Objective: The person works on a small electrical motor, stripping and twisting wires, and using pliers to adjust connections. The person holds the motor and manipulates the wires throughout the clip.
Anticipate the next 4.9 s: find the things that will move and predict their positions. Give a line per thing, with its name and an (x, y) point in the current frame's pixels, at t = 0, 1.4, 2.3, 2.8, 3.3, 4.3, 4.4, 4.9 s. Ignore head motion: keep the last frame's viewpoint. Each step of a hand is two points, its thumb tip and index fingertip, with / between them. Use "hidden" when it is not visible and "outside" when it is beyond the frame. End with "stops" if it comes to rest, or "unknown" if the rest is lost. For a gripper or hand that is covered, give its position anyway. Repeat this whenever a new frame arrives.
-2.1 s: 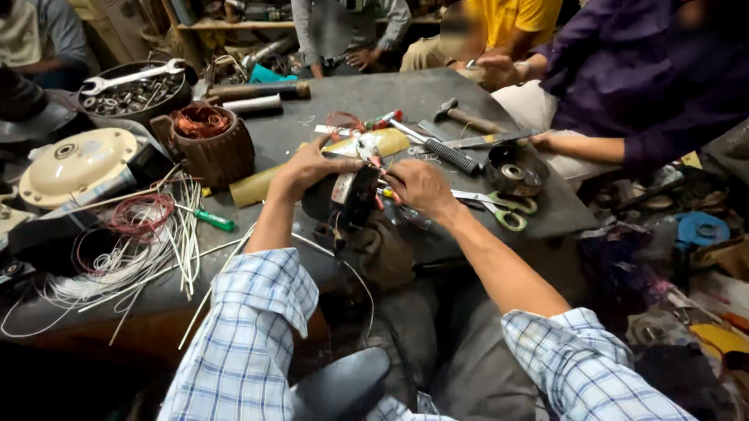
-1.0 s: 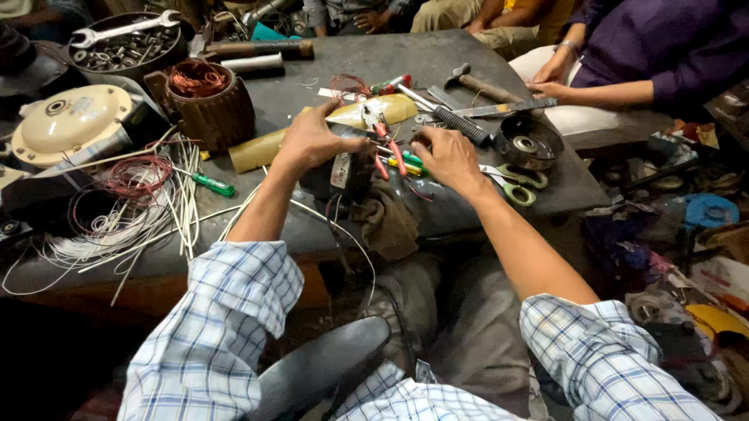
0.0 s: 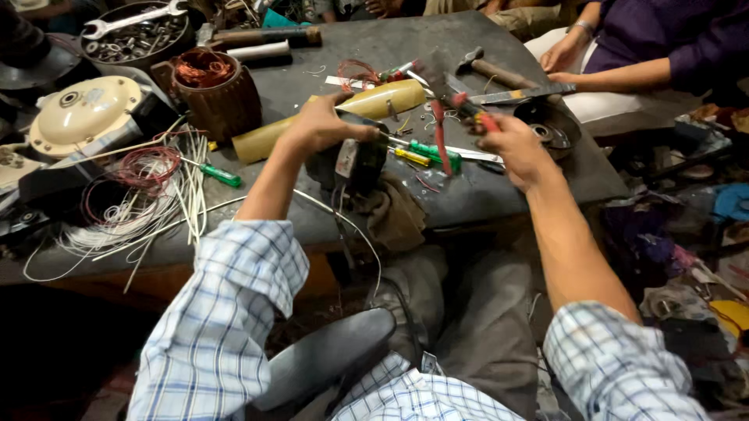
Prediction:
small black electric motor: (353, 157) (363, 152) stops
red-handled pliers: (454, 108) (466, 142) (471, 143) (461, 167) (472, 150) (495, 167) stops
left hand: (372, 137)/(351, 97) (385, 131)/(368, 101) stops
right hand: (479, 137)/(467, 118) (479, 165)/(474, 147) (489, 164)/(479, 142) (484, 182)/(478, 179) (474, 158)/(487, 146) (413, 137)/(422, 138) (410, 134)/(416, 147) (415, 146)/(423, 133)

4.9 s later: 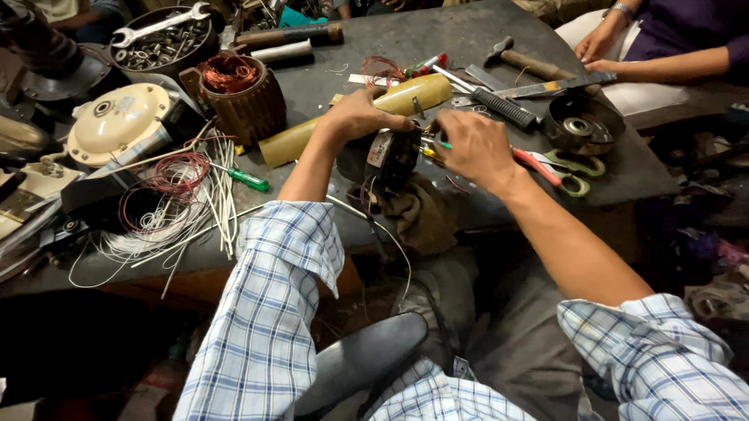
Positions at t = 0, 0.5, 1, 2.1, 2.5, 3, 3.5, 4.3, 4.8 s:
right hand: (435, 141)/(443, 127) (430, 146)/(438, 134) (433, 130)/(441, 133) (430, 150)/(439, 134) (429, 156)/(437, 142) (430, 143)/(438, 126) (428, 150)/(440, 131) (424, 151)/(435, 136) (422, 124)/(433, 136)

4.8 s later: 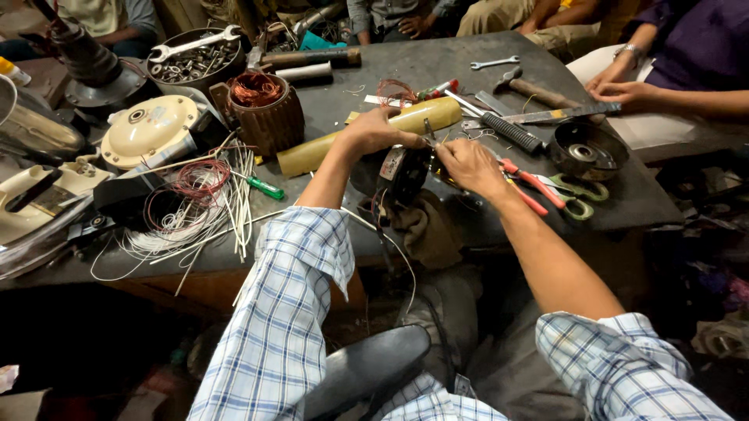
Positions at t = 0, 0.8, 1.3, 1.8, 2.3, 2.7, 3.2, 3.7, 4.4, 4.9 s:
red-handled pliers: (521, 181) (521, 181) (521, 181) (521, 181) (521, 181) (521, 181) (521, 181) (521, 181) (521, 181) (515, 154)
left hand: (418, 146)/(401, 113) (418, 146)/(407, 117) (418, 146)/(404, 117) (419, 146)/(407, 121) (422, 148)/(409, 121) (421, 149)/(406, 126) (422, 148)/(406, 128) (423, 148)/(408, 126) (420, 148)/(406, 123) (421, 158)/(396, 114)
right hand: (433, 143)/(444, 155) (431, 142)/(441, 152) (435, 146)/(443, 160) (436, 151)/(445, 151) (440, 159)/(453, 158) (437, 159)/(449, 157) (436, 155)/(447, 151) (436, 154)/(443, 158) (445, 163)/(449, 164) (499, 166)/(506, 160)

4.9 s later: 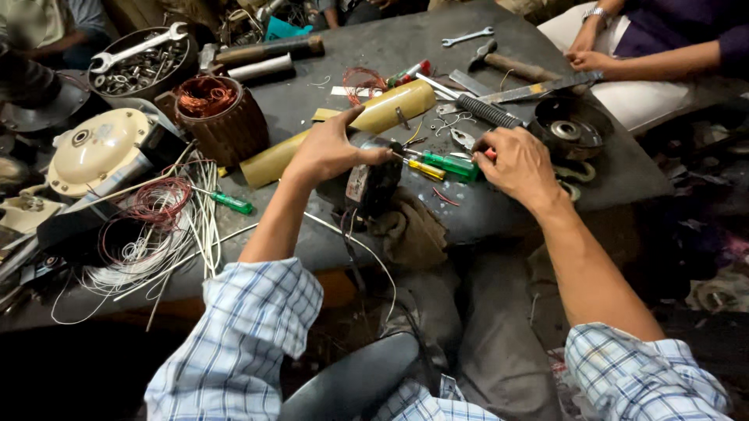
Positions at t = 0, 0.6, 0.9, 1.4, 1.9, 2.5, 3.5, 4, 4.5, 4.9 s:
small black electric motor: (365, 178) (368, 179) (359, 179) (357, 185) (374, 168) (375, 164) stops
red-handled pliers: (485, 152) (494, 138) (494, 138) (479, 136) (482, 213) (470, 150) (449, 162) (451, 155) (450, 167) (458, 160)
left hand: (387, 157)/(357, 107) (388, 213)/(352, 128) (376, 216)/(334, 128) (372, 224)/(322, 128) (390, 178)/(362, 106) (385, 146)/(368, 108) (387, 143)/(369, 108) (391, 142)/(370, 106) stops
right hand: (476, 155)/(483, 148) (416, 149)/(415, 147) (459, 181)/(457, 143) (489, 163)/(498, 132) (494, 245)/(472, 225) (501, 168)/(494, 139) (491, 181)/(488, 172) (495, 166)/(494, 149) (487, 186)/(484, 196) (499, 178)/(488, 152)

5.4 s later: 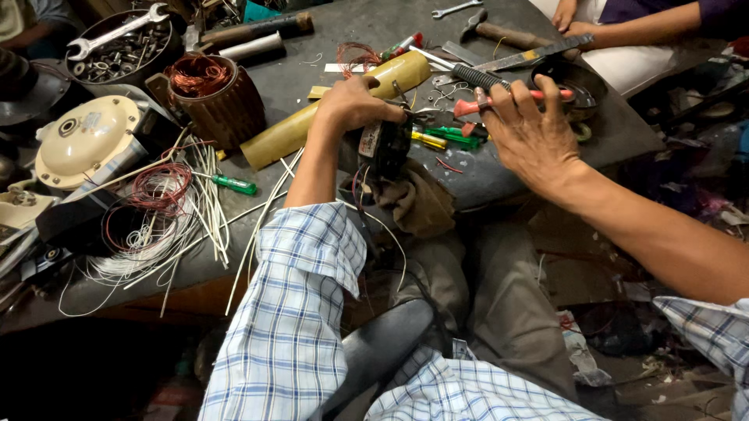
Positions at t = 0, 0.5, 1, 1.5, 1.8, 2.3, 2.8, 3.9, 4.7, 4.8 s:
red-handled pliers: (475, 116) (470, 134) (474, 120) (474, 123) (470, 133) (471, 127) (485, 122) (481, 109) (477, 141) (481, 137)
left hand: (398, 119)/(370, 85) (400, 118)/(371, 86) (399, 117)/(371, 88) (402, 118)/(374, 91) (403, 119)/(374, 91) (402, 118)/(376, 91) (394, 138)/(360, 66) (402, 124)/(362, 61) stops
right hand: (495, 124)/(487, 94) (497, 157)/(497, 153) (505, 144)/(493, 122) (498, 144)/(498, 130) (492, 161)/(483, 148) (496, 150)/(496, 139) (505, 152)/(482, 129) (497, 124)/(487, 91) (507, 151)/(494, 164) (510, 160)/(488, 165)

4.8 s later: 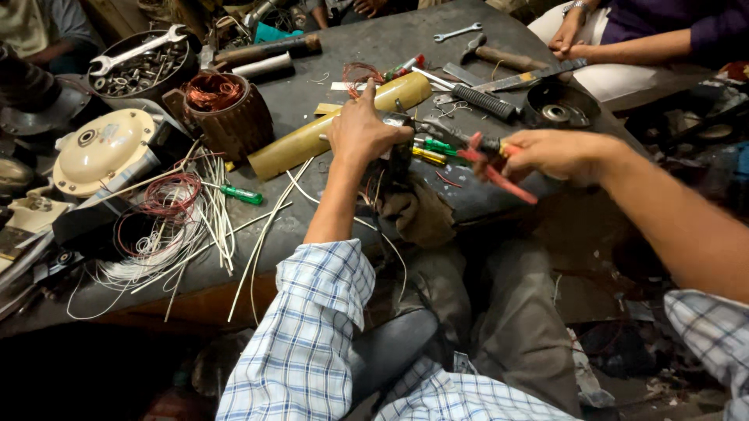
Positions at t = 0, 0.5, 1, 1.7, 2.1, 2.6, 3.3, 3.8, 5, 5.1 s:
red-handled pliers: (480, 150) (471, 129) (473, 141) (472, 129) (474, 144) (474, 129) (473, 136) (475, 128) stops
right hand: (508, 172)/(488, 176) (492, 147)/(480, 126) (498, 158)/(484, 169) (491, 144)/(484, 123) (496, 169)/(489, 178) (500, 154)/(490, 134) (495, 159)/(479, 137) (498, 145)/(489, 122) (498, 142)/(496, 133) (500, 148)/(499, 140)

